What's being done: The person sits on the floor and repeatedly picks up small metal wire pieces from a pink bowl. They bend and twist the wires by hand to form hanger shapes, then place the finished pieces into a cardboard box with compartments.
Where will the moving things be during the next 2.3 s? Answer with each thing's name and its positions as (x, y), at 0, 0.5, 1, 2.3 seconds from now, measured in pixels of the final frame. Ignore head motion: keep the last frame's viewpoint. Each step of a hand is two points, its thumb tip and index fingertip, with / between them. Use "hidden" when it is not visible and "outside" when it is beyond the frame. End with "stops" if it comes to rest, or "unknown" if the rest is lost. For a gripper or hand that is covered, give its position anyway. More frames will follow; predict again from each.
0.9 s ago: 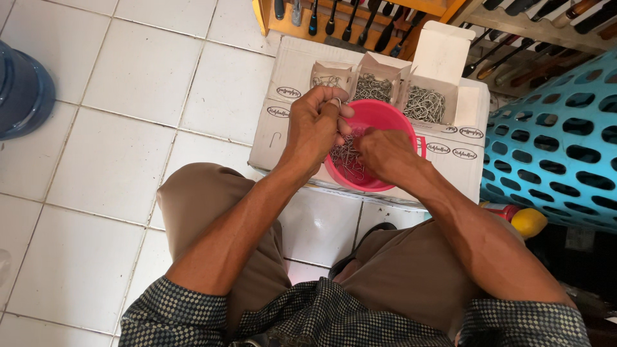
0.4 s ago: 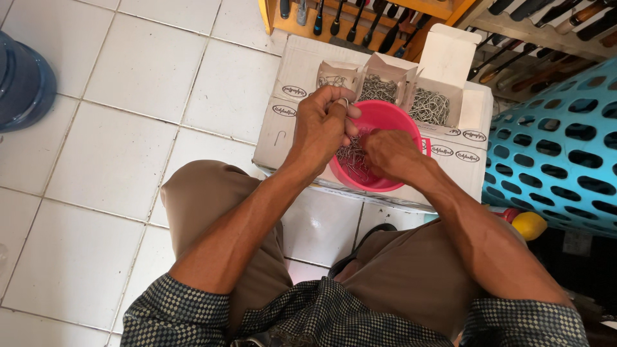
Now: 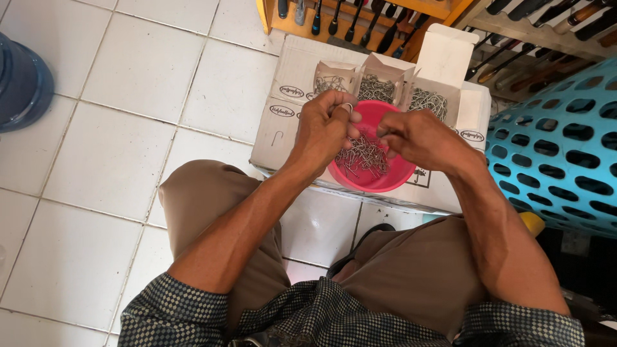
small bunch of metal hooks: (347, 109) (356, 118) (374, 143) (397, 127)
single metal wire hook: (382, 138) (391, 136) (385, 136) (398, 130)
left hand: (344, 109)/(356, 105) (355, 121)/(365, 114) (376, 139)/(381, 134) (359, 134)/(371, 132)
right hand: (389, 142)/(379, 144) (399, 130)/(384, 128) (391, 131)/(383, 125) (405, 119)/(400, 111)

